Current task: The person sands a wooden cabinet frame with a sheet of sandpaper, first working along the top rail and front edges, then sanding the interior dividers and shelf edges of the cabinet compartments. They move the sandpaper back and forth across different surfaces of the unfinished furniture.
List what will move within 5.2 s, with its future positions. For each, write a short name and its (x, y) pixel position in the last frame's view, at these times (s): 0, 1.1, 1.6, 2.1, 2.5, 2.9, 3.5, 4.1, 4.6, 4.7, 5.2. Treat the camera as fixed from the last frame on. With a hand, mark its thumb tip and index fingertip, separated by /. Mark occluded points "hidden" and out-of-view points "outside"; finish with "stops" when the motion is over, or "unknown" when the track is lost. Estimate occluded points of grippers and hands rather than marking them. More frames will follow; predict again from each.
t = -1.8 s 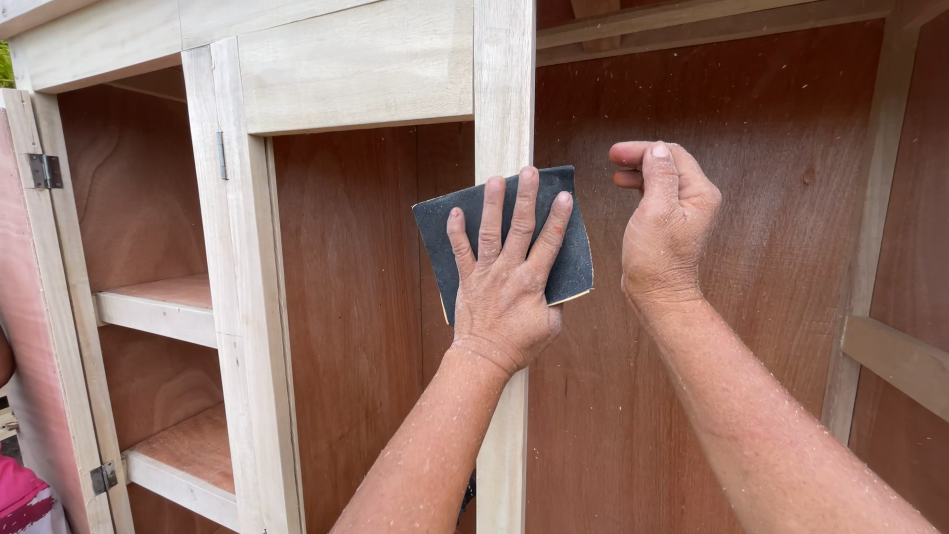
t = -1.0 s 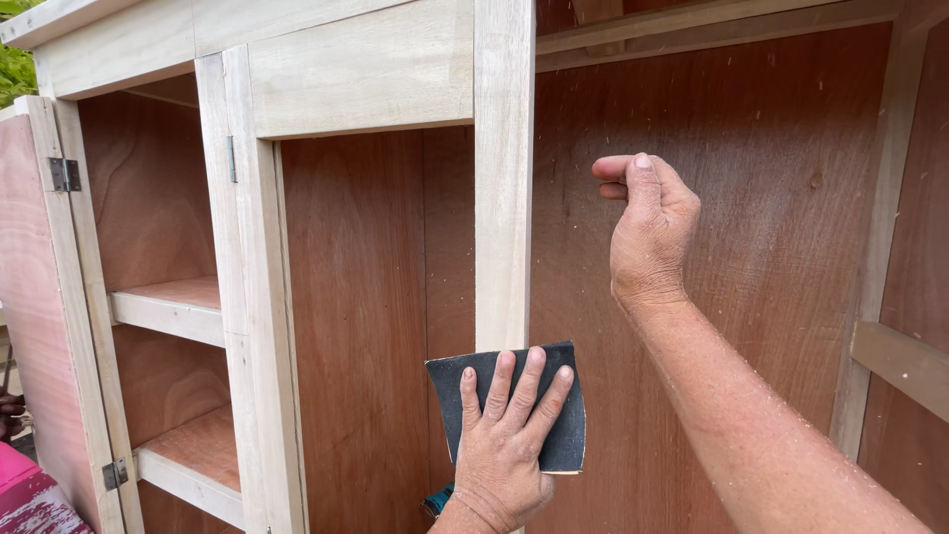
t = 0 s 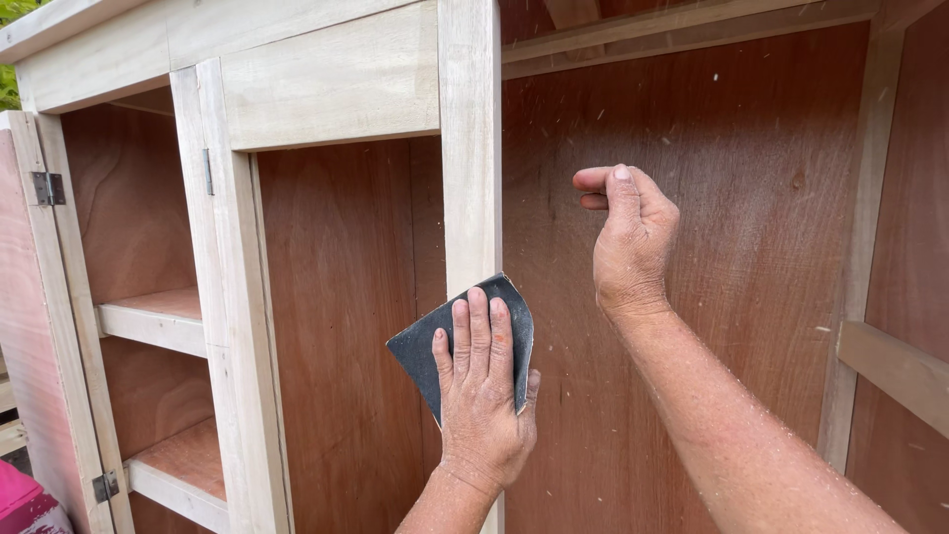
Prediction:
dark gray sandpaper sheet: (466, 350) (462, 394) (462, 393) (477, 414) (476, 346) (442, 296) (468, 377) (488, 466) (482, 455) outside outside
left hand: (537, 360)/(496, 291) (533, 396)/(483, 338) (521, 401)/(475, 340) (540, 440)/(527, 372) (537, 371)/(519, 303) (505, 308)/(463, 256) (525, 405)/(499, 339) (540, 488)/(541, 421) (536, 483)/(531, 410) outside/(558, 495) outside/(544, 481)
right hand: (621, 169)/(579, 182) (587, 217)/(546, 230) (564, 211)/(527, 209) (589, 210)/(550, 213) (621, 200)/(576, 208) (569, 209)/(539, 210) (502, 239)/(511, 212) (499, 252)/(511, 220) (499, 251)/(512, 219) (500, 252)/(513, 220) (473, 297)/(472, 250)

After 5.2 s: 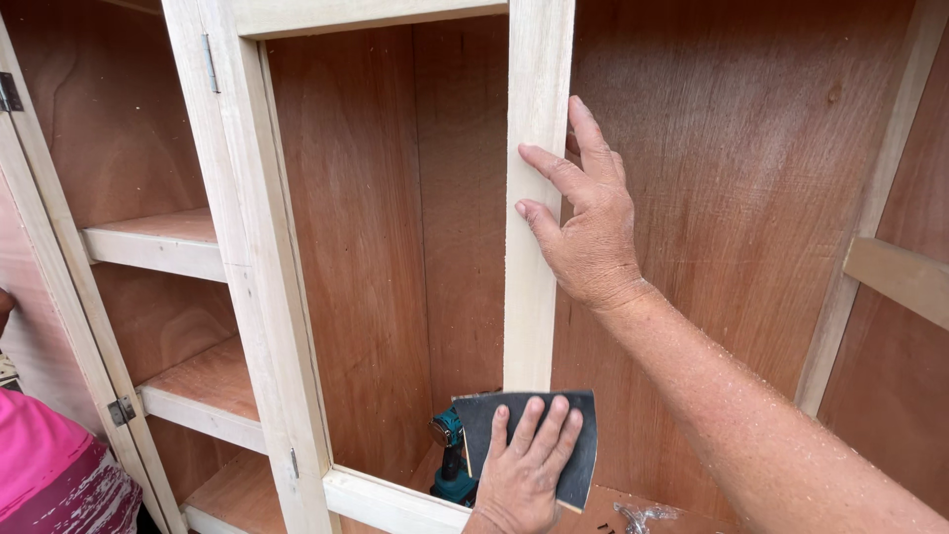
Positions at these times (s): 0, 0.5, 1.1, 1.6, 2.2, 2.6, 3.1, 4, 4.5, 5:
dark gray sandpaper sheet: (528, 445) (504, 444) (504, 485) (503, 519) (497, 510) outside (481, 491) (479, 446) (477, 428) (469, 405)
left hand: (586, 459)/(579, 389) (570, 426)/(511, 382) (536, 440)/(461, 430) (530, 469)/(462, 464) (537, 487)/(456, 458) (533, 500)/(451, 473) (518, 481)/(438, 443) (506, 477)/(467, 407) (508, 461)/(470, 389) (500, 420)/(474, 365)
right hand: (518, 210)/(519, 157) (505, 283)/(495, 271) (473, 369)/(458, 354) (467, 367)/(456, 359) (467, 365)/(455, 358) (464, 369)/(456, 362) (460, 371)/(454, 366) (461, 363)/(444, 353) (462, 359)/(430, 334) (462, 360)/(425, 310)

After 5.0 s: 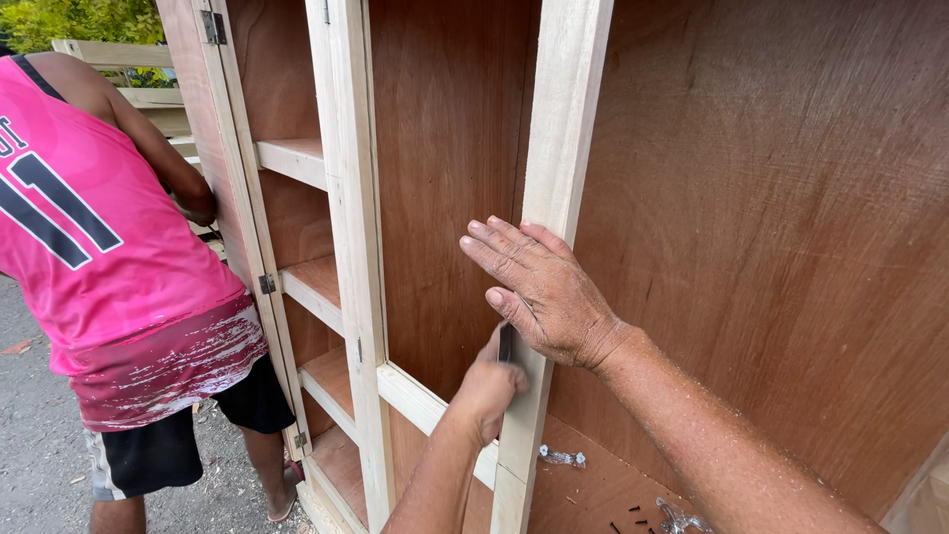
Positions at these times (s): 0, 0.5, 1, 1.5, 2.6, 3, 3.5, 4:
dark gray sandpaper sheet: (506, 346) (513, 206) (522, 97) (522, 11) (544, 30) (536, 261) (556, 55) outside
left hand: (529, 366)/(524, 312) (536, 196)/(521, 155) (546, 81)/(542, 53) (550, 0)/outside (576, 57)/outside (570, 306)/(591, 240) (601, 118)/(613, 41) outside
right hand: (485, 293)/(465, 242) (574, 208)/(590, 143) (582, 187)/(597, 123) (602, 153)/(606, 84) (660, 107)/(647, 48) (668, 105)/(645, 58) (738, 46)/outside (734, 33)/outside

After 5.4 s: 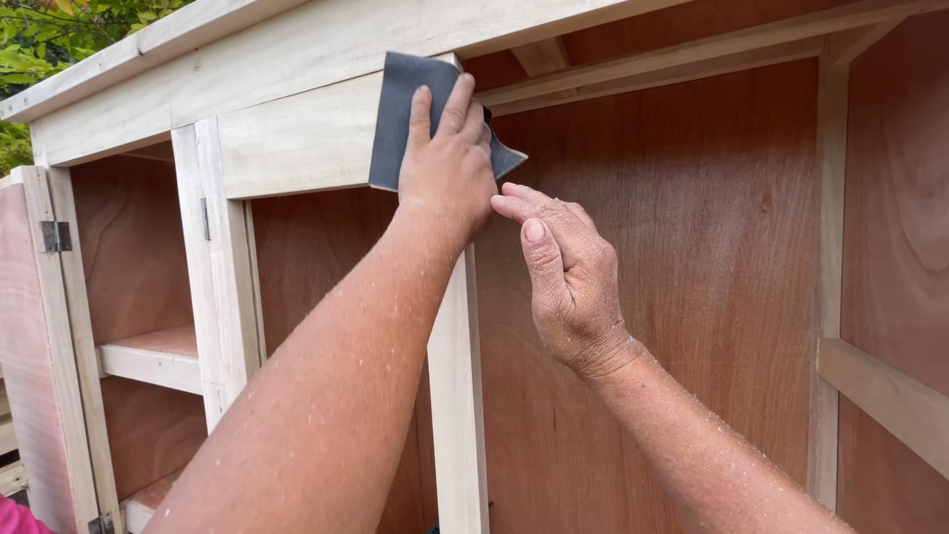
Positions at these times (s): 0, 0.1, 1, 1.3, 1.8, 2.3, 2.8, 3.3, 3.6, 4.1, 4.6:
dark gray sandpaper sheet: (437, 126) (438, 123) (451, 334) (455, 466) (462, 475) (461, 416) (460, 390) (443, 356) (436, 390) (456, 495) outside
left hand: (498, 175)/(481, 123) (494, 178)/(475, 133) (492, 377)/(479, 332) (496, 513)/(482, 464) (501, 515)/(485, 454) (507, 456)/(492, 402) (502, 430)/(492, 376) (496, 404)/(492, 352) (497, 435)/(498, 393) outside/(492, 504) outside
right hand: (534, 220)/(501, 202) (532, 219)/(500, 204) (512, 194)/(478, 181) (508, 244)/(478, 233) (499, 292)/(473, 280) (505, 294)/(476, 287) (511, 302)/(487, 291) (495, 320)/(465, 307) (475, 356)/(448, 339) (478, 418)/(448, 399) (462, 444)/(431, 423)

